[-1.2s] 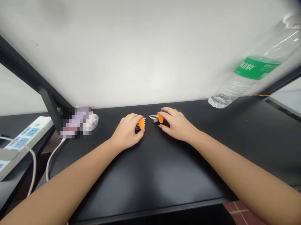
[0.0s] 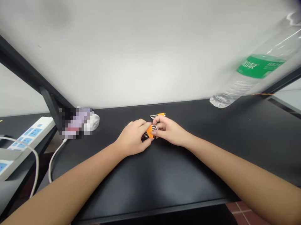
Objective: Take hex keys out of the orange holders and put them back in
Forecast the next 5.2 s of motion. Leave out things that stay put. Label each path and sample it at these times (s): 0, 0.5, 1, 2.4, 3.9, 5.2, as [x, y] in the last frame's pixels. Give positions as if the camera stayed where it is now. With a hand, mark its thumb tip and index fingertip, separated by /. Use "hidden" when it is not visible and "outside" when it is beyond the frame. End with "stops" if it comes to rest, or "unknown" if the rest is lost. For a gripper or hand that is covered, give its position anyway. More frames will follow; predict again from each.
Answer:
bunch of silver hex keys: [151, 131] [152, 130] [152, 130] [152, 130] [159, 131] [161, 132]
right hand: [153, 132]/[154, 127] [153, 137]/[153, 127] [154, 136]/[153, 127] [152, 129]/[155, 126] [165, 129]/[169, 131] [169, 128]/[166, 130]

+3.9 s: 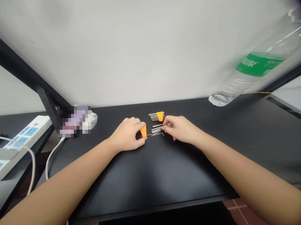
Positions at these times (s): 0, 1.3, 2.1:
right hand: [163, 128]/[167, 130] [167, 127]/[164, 129] [169, 129]/[166, 131]

